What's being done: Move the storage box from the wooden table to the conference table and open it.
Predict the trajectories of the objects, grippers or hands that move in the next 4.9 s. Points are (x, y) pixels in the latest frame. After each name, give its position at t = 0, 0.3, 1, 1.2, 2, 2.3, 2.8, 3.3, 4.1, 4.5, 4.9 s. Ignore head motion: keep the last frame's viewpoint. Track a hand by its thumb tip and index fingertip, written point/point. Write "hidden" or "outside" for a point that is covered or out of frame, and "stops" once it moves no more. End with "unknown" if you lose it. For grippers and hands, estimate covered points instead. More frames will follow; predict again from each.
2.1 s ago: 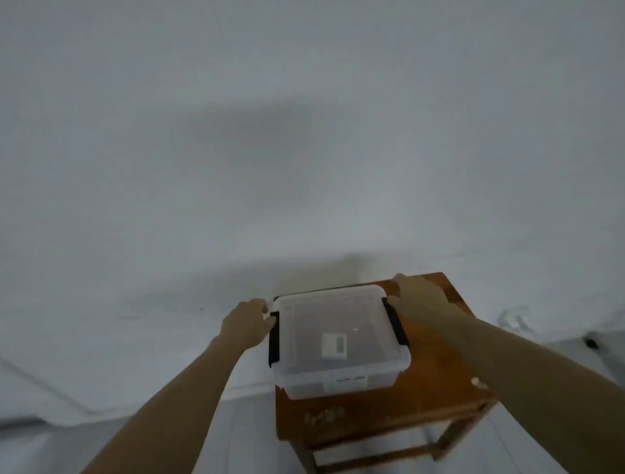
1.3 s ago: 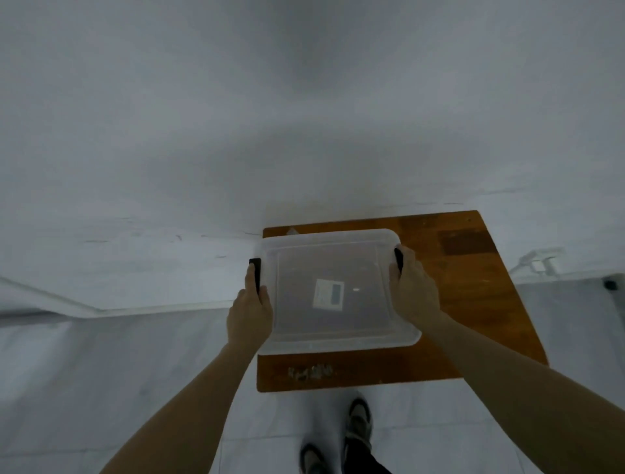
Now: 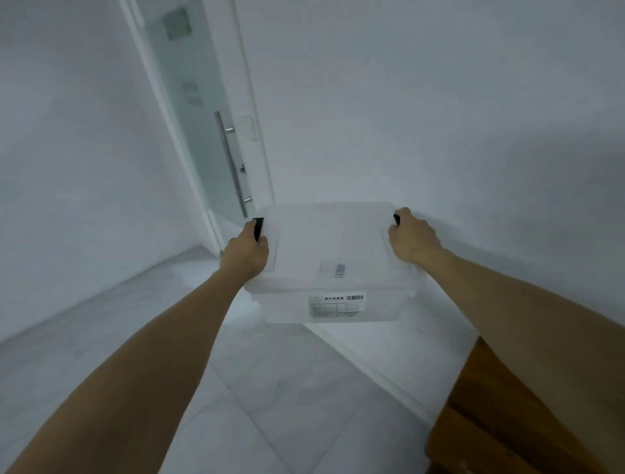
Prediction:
clear plastic storage box: (332, 279) (202, 298) outside outside hidden hidden hidden hidden hidden hidden hidden
clear plastic box lid: (331, 244) (194, 272) outside outside hidden hidden hidden hidden hidden hidden hidden
small white remote control with display: (333, 270) (203, 295) outside outside hidden hidden hidden hidden hidden hidden hidden
left hand: (261, 235)/(254, 221) (97, 285)/(87, 273) outside unknown
right hand: (393, 225)/(398, 217) (251, 234)/(255, 226) outside outside unknown

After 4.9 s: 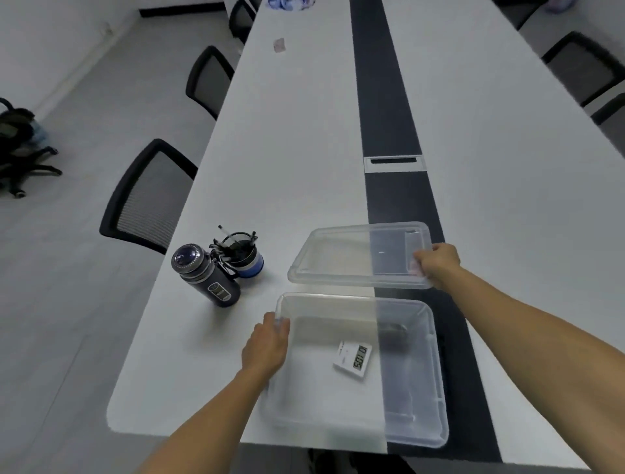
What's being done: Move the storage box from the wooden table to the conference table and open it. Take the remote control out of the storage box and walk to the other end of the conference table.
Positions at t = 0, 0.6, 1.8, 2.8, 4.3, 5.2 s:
clear plastic box lid: (363, 256) (359, 267) (353, 266) (353, 266) hidden hidden
small white remote control with display: (353, 358) (353, 358) (360, 344) (444, 316) hidden outside
left hand: (284, 317)/(278, 322) (283, 316)/(278, 321) (283, 318)/(277, 320) (327, 281)/(322, 273) outside outside
right hand: (413, 253)/(422, 252) (402, 284)/(421, 279) (367, 358)/(362, 324) (451, 323)/(453, 303) unknown

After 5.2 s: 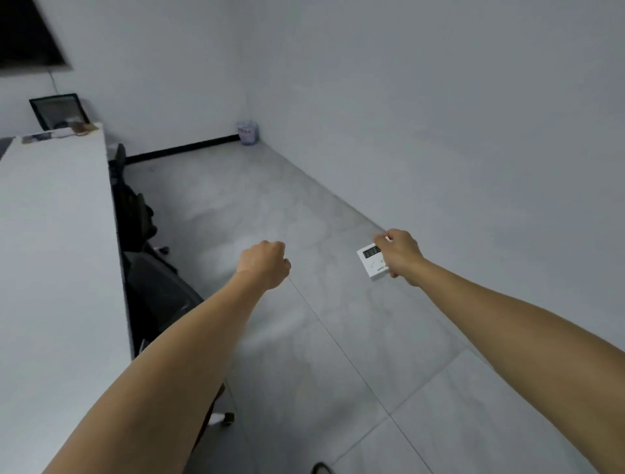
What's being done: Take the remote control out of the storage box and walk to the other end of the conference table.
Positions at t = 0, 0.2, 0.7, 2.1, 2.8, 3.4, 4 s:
small white remote control with display: (373, 260) (341, 207) (293, 151) (198, 98) (165, 87) (149, 81) (114, 79)
left hand: (283, 258)/(276, 259) (265, 207)/(258, 209) (246, 156)/(242, 159) (169, 97)/(167, 99) (136, 85)/(134, 86) (126, 80)/(123, 81) (91, 78)/(89, 79)
right hand: (376, 238)/(376, 247) (343, 187)/(343, 199) (295, 138)/(295, 145) (199, 92)/(200, 96) (164, 81)/(165, 85) (147, 75)/(149, 79) (111, 74)/(114, 77)

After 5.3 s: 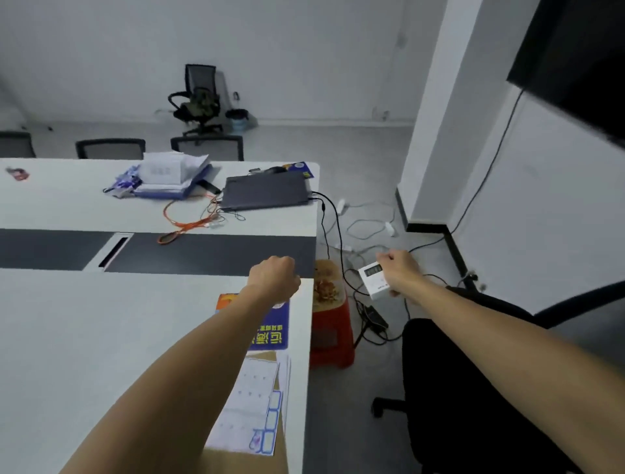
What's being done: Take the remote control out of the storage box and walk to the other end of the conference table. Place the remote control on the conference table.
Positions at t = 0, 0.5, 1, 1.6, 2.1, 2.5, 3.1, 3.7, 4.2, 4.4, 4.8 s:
small white remote control with display: (375, 280) (275, 248) (217, 242) (187, 259) (178, 265) (175, 252) (181, 248) (176, 246) (177, 256) (182, 259) (185, 260)
left hand: (296, 274)/(289, 274) (222, 266)/(213, 270) (174, 275)/(164, 281) (178, 256)/(163, 258) (151, 261)/(169, 272) (151, 251)/(144, 252) (193, 258)/(165, 239) (172, 253)/(161, 255) (169, 270)/(159, 268) (166, 273)/(161, 265) (161, 270)/(168, 273)
right hand: (377, 253)/(377, 268) (268, 228)/(272, 239) (208, 223)/(215, 233) (179, 252)/(187, 262) (189, 245)/(184, 255) (189, 241)/(185, 248) (195, 233)/(192, 247) (191, 238)/(186, 245) (197, 251)/(191, 247) (194, 238)/(191, 249) (197, 251)/(189, 244)

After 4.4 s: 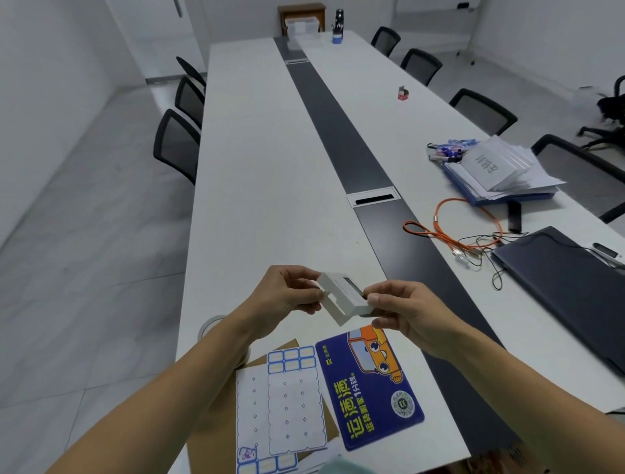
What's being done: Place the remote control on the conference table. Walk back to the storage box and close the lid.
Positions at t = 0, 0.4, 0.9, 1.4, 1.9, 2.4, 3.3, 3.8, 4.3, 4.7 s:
small white remote control with display: (345, 297) (354, 296) (349, 320) (409, 293) (420, 275) (409, 262) (395, 245) (397, 243) hidden hidden
left hand: (320, 292)/(327, 282) (324, 284)/(329, 289) (336, 300)/(335, 301) (350, 302)/(349, 307) (346, 306)/(333, 293) (348, 295)/(331, 279) (346, 298)/(329, 281) (337, 295)/(330, 290) (261, 269)/(259, 269) (22, 387)/(28, 385)
right hand: (371, 299)/(362, 298) (369, 303)/(375, 287) (357, 338)/(366, 304) (400, 307)/(423, 288) (409, 282)/(431, 274) (420, 255)/(421, 260) (409, 238)/(408, 246) (405, 261)/(404, 266) (336, 240)/(338, 245) (153, 303)/(166, 296)

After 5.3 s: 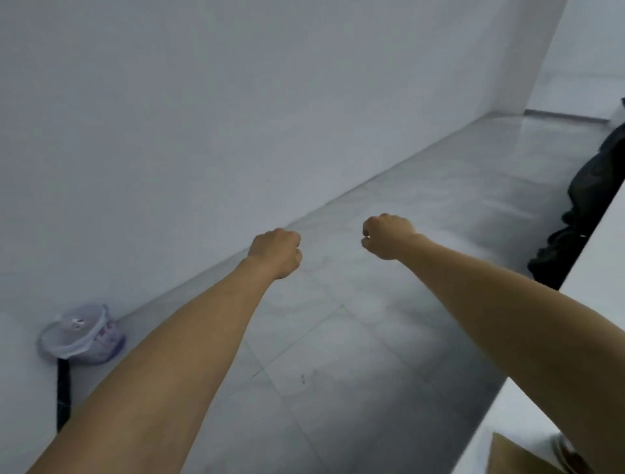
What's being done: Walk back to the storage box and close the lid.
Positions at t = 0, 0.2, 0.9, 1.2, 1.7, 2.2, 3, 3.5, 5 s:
left hand: (295, 245)/(290, 248) (277, 213)/(273, 217) (302, 144)/(301, 146) (349, 127)/(348, 129) (401, 100)/(400, 103) (448, 76)/(445, 78) (503, 59)/(501, 62) (532, 48)/(530, 50) outside
right hand: (368, 237)/(372, 236) (343, 207)/(347, 208) (352, 154)/(356, 155) (393, 135)/(397, 137) (437, 103)/(439, 105) (479, 81)/(480, 85) (533, 63)/(534, 64) (558, 51)/(559, 53) outside

